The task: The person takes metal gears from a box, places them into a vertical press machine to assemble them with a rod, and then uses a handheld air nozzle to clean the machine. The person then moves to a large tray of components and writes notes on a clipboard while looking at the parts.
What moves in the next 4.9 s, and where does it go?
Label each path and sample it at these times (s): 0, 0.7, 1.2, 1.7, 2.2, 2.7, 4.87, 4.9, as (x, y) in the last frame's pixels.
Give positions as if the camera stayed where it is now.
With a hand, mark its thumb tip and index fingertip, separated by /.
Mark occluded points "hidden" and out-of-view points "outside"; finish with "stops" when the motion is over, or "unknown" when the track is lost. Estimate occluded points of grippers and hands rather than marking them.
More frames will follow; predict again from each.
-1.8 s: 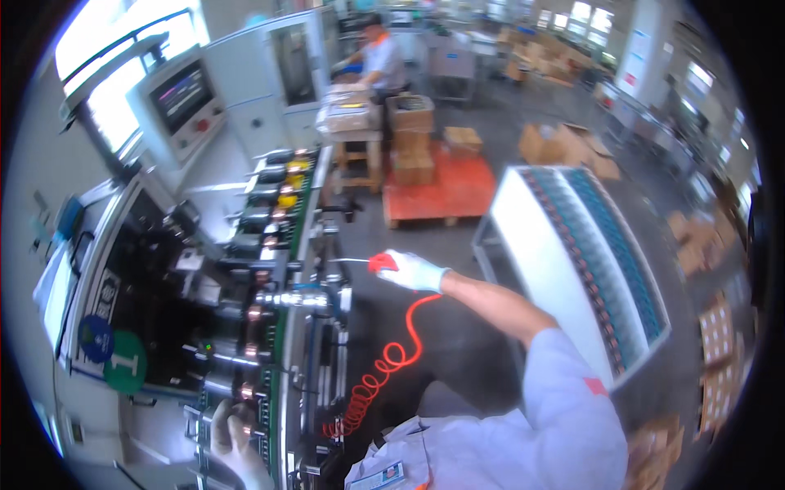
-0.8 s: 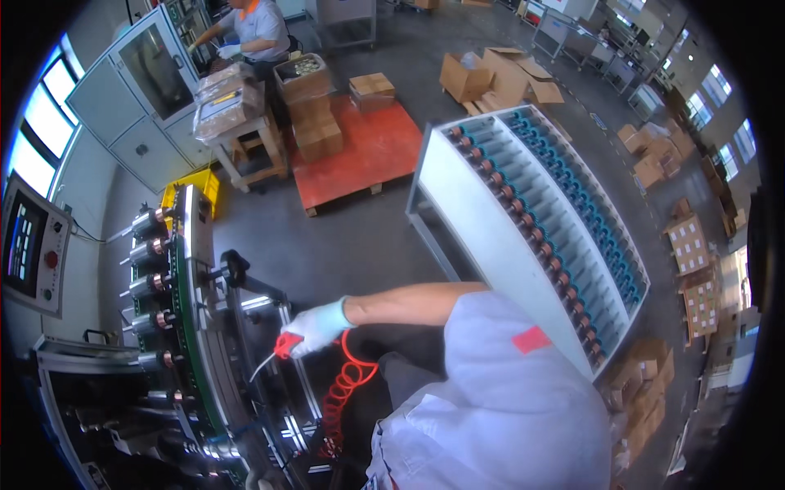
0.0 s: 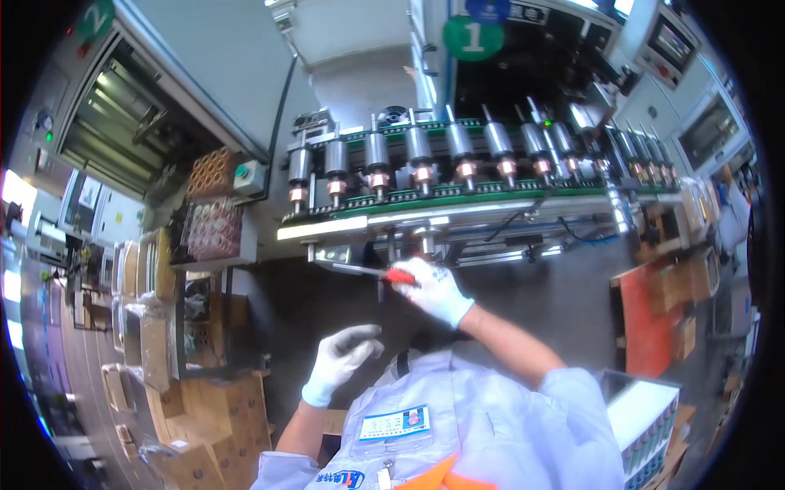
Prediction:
red air blow gun with coiled hose: (397, 277) (379, 255) (391, 228) hidden hidden hidden hidden hidden
left hand: (369, 343)/(374, 331) (355, 316)/(356, 305) (324, 102)/(341, 99) outside outside outside (600, 459)/(593, 463) (601, 459)/(593, 463)
right hand: (397, 291)/(398, 271) (382, 264)/(377, 248) (527, 32)/(520, 22) outside outside outside outside outside

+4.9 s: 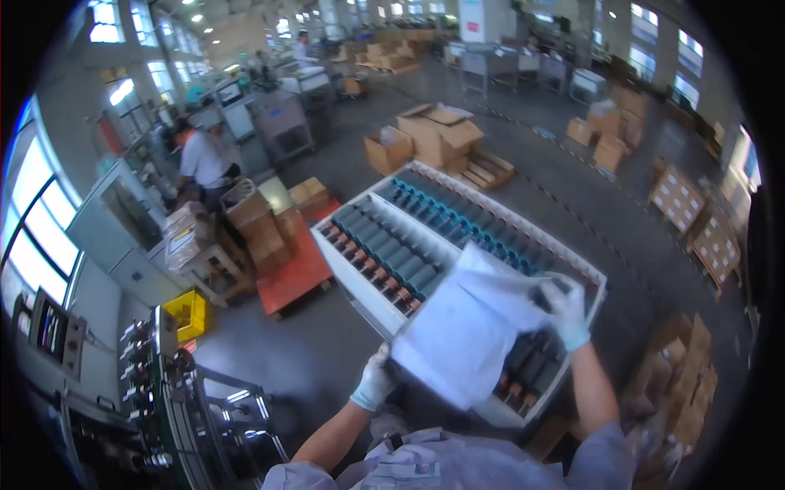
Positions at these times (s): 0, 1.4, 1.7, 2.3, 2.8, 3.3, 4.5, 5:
clipboard with white papers: (459, 328) (442, 311) (435, 319) (442, 311) (439, 306) (442, 315) stops
small printed paper form: (521, 285) (516, 273) (489, 287) (427, 314) (439, 302) (419, 318) (422, 324) (424, 327)
left hand: (382, 344)/(395, 342) (372, 311)/(387, 317) (372, 304)/(392, 322) (395, 300)/(404, 312) (398, 297)/(404, 314) (405, 315)/(404, 322) (412, 315)/(408, 328) (415, 316)/(406, 332)
right hand: (541, 283)/(535, 278) (529, 276)/(532, 272) (474, 308)/(473, 300) (419, 346)/(421, 338) (464, 304)/(460, 286) (454, 286)/(453, 278) (435, 290)/(436, 291) (433, 291)/(432, 298)

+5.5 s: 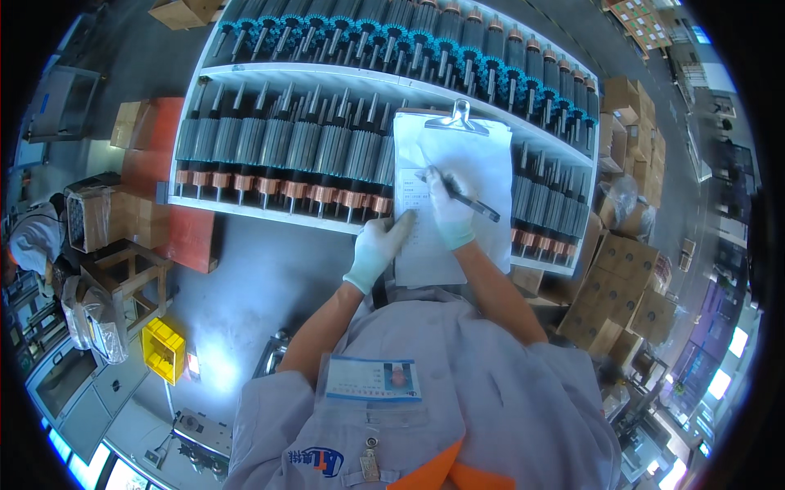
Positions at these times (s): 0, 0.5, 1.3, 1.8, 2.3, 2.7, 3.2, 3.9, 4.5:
black pen: (464, 198) (459, 198) (467, 199) (462, 197) (461, 198) (480, 205) (502, 212) (486, 206) (490, 213)
right hand: (427, 173)/(424, 179) (422, 175)/(428, 187) (429, 174)/(431, 187) (427, 173)/(433, 188) (426, 173)/(433, 189) (447, 177)/(447, 194) (472, 183)/(469, 198) (459, 182)/(455, 189) (466, 190)/(461, 194)

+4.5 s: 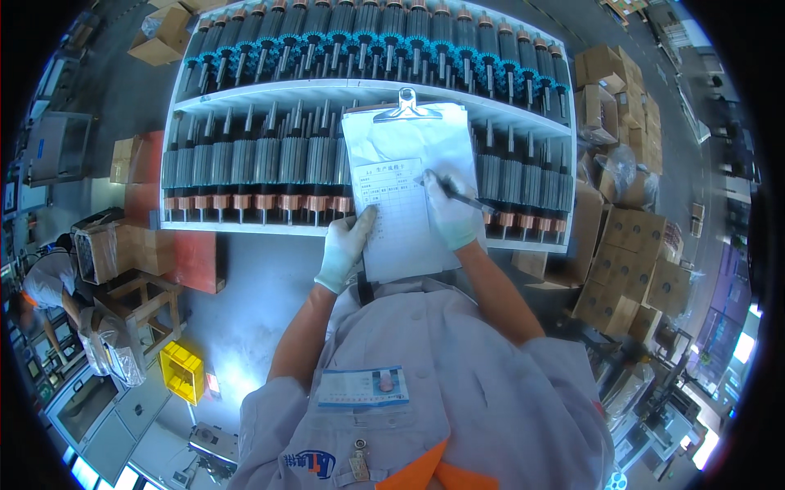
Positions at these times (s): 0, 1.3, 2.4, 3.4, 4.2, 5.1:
black pen: (459, 197) (460, 199) (432, 206) (434, 209) (441, 211) (449, 211)
right hand: (429, 177)/(426, 183) (427, 177)/(429, 186) (396, 194)/(400, 199) (397, 193)/(405, 201) (405, 192)/(412, 202) (412, 191)/(414, 200)

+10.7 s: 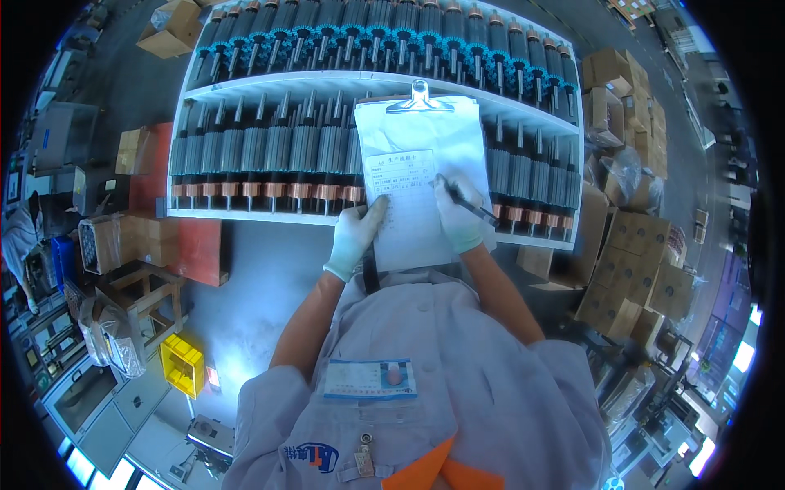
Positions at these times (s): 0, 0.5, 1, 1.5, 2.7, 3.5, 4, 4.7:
black pen: (469, 206) (470, 204) (480, 206) (473, 206) (447, 208) (439, 208) (441, 209) (454, 210)
right hand: (437, 182)/(437, 190) (439, 181)/(442, 190) (449, 180)/(447, 191) (443, 182)/(443, 192) (412, 191)/(411, 196) (403, 193)/(411, 200) (406, 194)/(415, 200) (418, 188)/(421, 196)

